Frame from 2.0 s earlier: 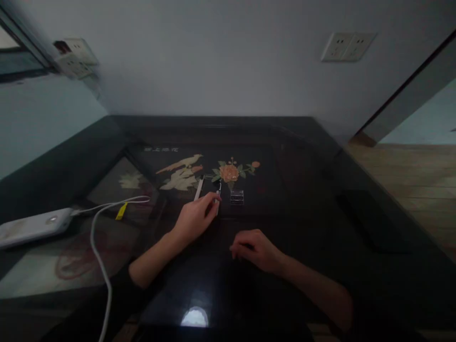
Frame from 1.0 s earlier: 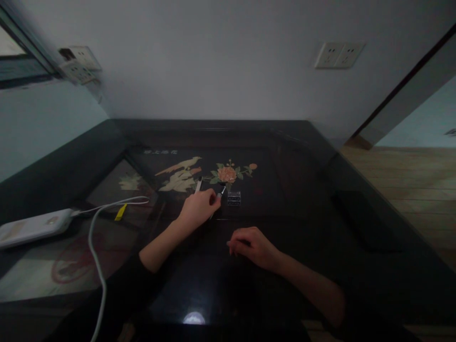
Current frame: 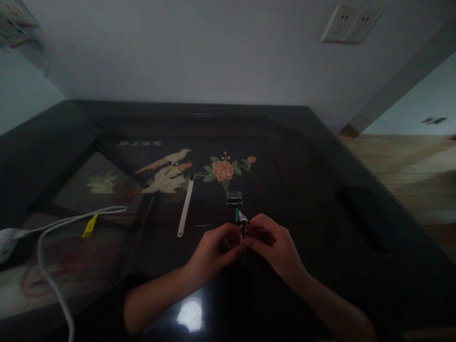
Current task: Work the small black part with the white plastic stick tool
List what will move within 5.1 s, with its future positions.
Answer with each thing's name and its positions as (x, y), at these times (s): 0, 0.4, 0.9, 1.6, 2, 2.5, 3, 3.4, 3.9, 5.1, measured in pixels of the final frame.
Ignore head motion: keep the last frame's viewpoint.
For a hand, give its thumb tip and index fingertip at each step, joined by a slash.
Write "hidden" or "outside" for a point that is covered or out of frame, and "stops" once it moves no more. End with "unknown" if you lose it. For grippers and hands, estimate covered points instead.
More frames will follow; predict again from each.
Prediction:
black and silver razor handle: (243, 239) (253, 230) (249, 220) (252, 227) (252, 228) (252, 228) (248, 226) (246, 225) (248, 222) (250, 219)
small black razor cartridge with green strip: (239, 216) (259, 207) (234, 214) (230, 218) (230, 219) (230, 219) (231, 220) (231, 220) (228, 219) (214, 232)
left hand: (244, 247)/(243, 240) (240, 236)/(241, 232) (235, 229)/(233, 210) (235, 227)/(233, 209) (235, 227)/(233, 211) (236, 227)/(233, 211) (236, 228)/(234, 212) (236, 227)/(234, 212) (234, 227)/(231, 212) (219, 239)/(219, 226)
right hand: (242, 238)/(245, 234) (254, 224)/(253, 224) (248, 228)/(242, 215) (246, 233)/(236, 218) (246, 232)/(236, 216) (249, 232)/(236, 218) (251, 231)/(235, 218) (251, 230)/(236, 216) (252, 228)/(238, 215) (248, 214)/(247, 205)

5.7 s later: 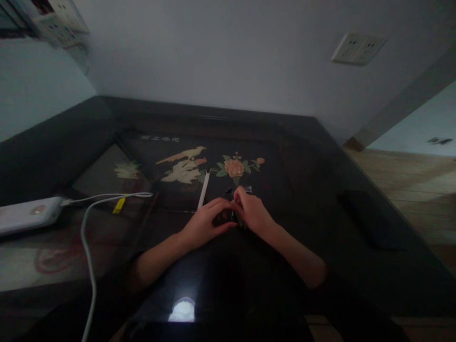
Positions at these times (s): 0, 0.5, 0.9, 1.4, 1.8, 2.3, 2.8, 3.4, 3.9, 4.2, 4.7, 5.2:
small black razor cartridge with green strip: (232, 216) (235, 222) (236, 229) (237, 235) (238, 234) (230, 198) (239, 210) (243, 216) (246, 214) (249, 215) (247, 225) (245, 221)
white plastic stick brush: (203, 192) (203, 192) (203, 192) (204, 195) (210, 172) (258, 191) (249, 200) (255, 198) (257, 197) (258, 198) (248, 207) (252, 202)
left hand: (235, 224)/(237, 212) (237, 230)/(238, 218) (238, 241)/(241, 225) (239, 249)/(243, 232) (240, 247)/(245, 227) (235, 206)/(232, 190) (244, 220)/(242, 202) (250, 227)/(248, 208) (239, 211)/(248, 206) (240, 210)/(244, 211) (245, 216)/(246, 226) (243, 213)/(242, 225)
right hand: (233, 203)/(233, 202) (233, 195)/(233, 197) (206, 182)/(211, 187) (199, 193)/(205, 187) (209, 174)/(210, 181) (255, 200)/(251, 201) (244, 211)/(240, 218) (244, 213)/(245, 219) (248, 210)/(248, 217) (250, 210)/(252, 216) (244, 221)/(245, 228) (246, 213)/(246, 221)

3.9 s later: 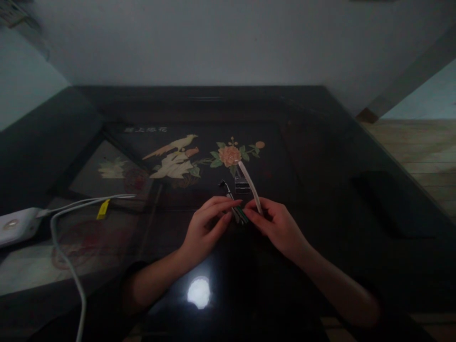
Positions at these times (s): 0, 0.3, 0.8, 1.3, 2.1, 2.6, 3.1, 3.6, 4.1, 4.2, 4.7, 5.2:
small black razor cartridge with green strip: (240, 216) (244, 217) (242, 231) (239, 226) (239, 222) (218, 201) (219, 203) (222, 206) (226, 206) stops
white plastic stick brush: (254, 193) (255, 195) (243, 206) (248, 200) (245, 207) (258, 201) (244, 212) (248, 212) (251, 212) stops
left hand: (232, 213)/(242, 206) (232, 213)/(238, 212) (237, 222)/(241, 230) (234, 219)/(235, 229) (232, 223)/(234, 222) (217, 204)/(220, 204) (222, 209)/(219, 209) (228, 216)/(223, 213) (232, 216)/(228, 214) stops
right hand: (243, 210)/(244, 217) (245, 211)/(247, 217) (237, 226)/(240, 232) (239, 216)/(241, 224) (241, 220)/(241, 221) (257, 209)/(254, 222) (243, 221)/(244, 236) (245, 222)/(249, 234) (251, 223)/(249, 228) (252, 222)/(248, 228) stops

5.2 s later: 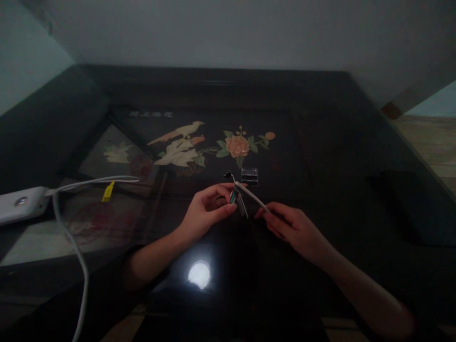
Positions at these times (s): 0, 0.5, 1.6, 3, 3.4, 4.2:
right hand: (260, 214)/(254, 222) (260, 215)/(254, 221) (260, 212)/(257, 219) (260, 212)/(250, 210) (264, 212)/(251, 203) (263, 212)/(252, 206)

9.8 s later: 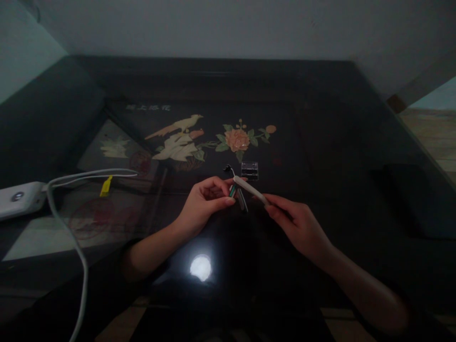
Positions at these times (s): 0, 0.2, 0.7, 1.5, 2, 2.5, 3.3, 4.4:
white plastic stick brush: (259, 196) (259, 195) (253, 204) (252, 199) (258, 194) (252, 200) (255, 197) (251, 202)
right hand: (265, 206)/(252, 198) (265, 205)/(251, 199) (261, 215)/(243, 204) (264, 216)/(248, 195) (265, 208)/(251, 187) (264, 215)/(247, 195) (264, 212)/(249, 192) (263, 218)/(247, 198)

